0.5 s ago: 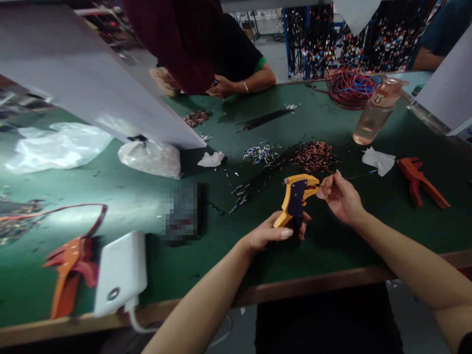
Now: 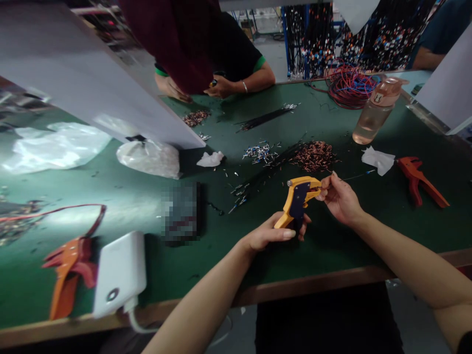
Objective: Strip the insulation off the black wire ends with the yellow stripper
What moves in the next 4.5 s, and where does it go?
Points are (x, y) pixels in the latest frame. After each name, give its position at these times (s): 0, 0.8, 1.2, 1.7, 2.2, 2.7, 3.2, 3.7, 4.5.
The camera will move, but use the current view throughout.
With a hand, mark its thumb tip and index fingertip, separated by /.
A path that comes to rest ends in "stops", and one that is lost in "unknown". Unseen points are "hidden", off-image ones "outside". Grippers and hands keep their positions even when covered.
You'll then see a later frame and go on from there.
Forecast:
yellow and navy wire stripper: (297, 202) (298, 205) (272, 188) (271, 187) (269, 186) (291, 196) (289, 194) (287, 193) (291, 199)
black wire with blue and white tip: (348, 179) (349, 179) (349, 179) (342, 193) (339, 193) (351, 205) (345, 208) (341, 209) (340, 180)
left hand: (292, 236)/(309, 222) (300, 237)/(296, 236) (283, 222)/(296, 207) (281, 218)/(295, 195) (279, 213)/(292, 192) (292, 231)/(308, 210) (294, 228)/(302, 215) (297, 222)/(291, 224) (286, 237)/(308, 220)
right hand: (330, 172)/(325, 189) (331, 171)/(325, 188) (329, 172)/(322, 187) (314, 187)/(305, 198) (307, 196)/(306, 196) (311, 199)/(307, 201) (309, 203)/(305, 206) (309, 203)/(304, 207) (322, 181)/(319, 186)

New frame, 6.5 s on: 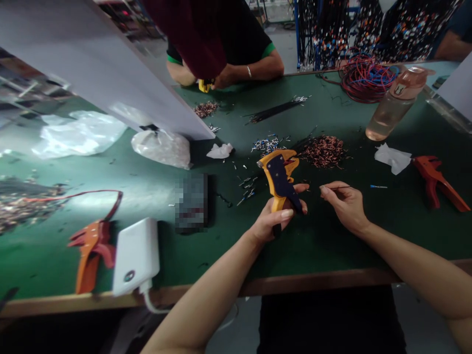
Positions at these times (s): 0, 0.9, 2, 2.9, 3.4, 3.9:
yellow and navy wire stripper: (280, 180) (280, 181) (291, 186) stops
black wire with blue and white tip: (352, 187) (327, 212) (332, 210) (339, 197) (345, 190) (343, 188)
left hand: (291, 214)/(303, 188) (287, 209)/(305, 193) (292, 215)/(308, 201) stops
right hand: (319, 188)/(319, 193) (319, 192)/(311, 190) (331, 174)/(330, 166) (325, 196)/(311, 194) (329, 188)/(316, 194) (331, 186)/(318, 195)

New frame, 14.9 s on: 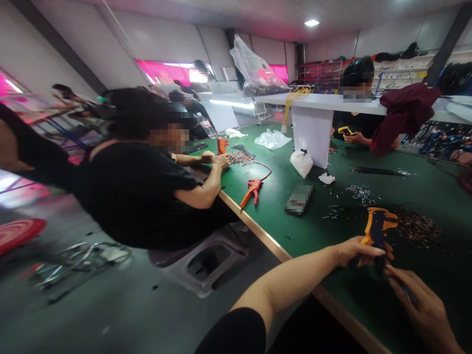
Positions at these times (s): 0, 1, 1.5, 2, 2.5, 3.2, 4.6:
yellow and navy wire stripper: (378, 232) hidden hidden (388, 245) (390, 240) (386, 239) (386, 242)
black wire with blue and white tip: hidden hidden hidden (440, 291) (462, 280) (428, 266) (427, 268)

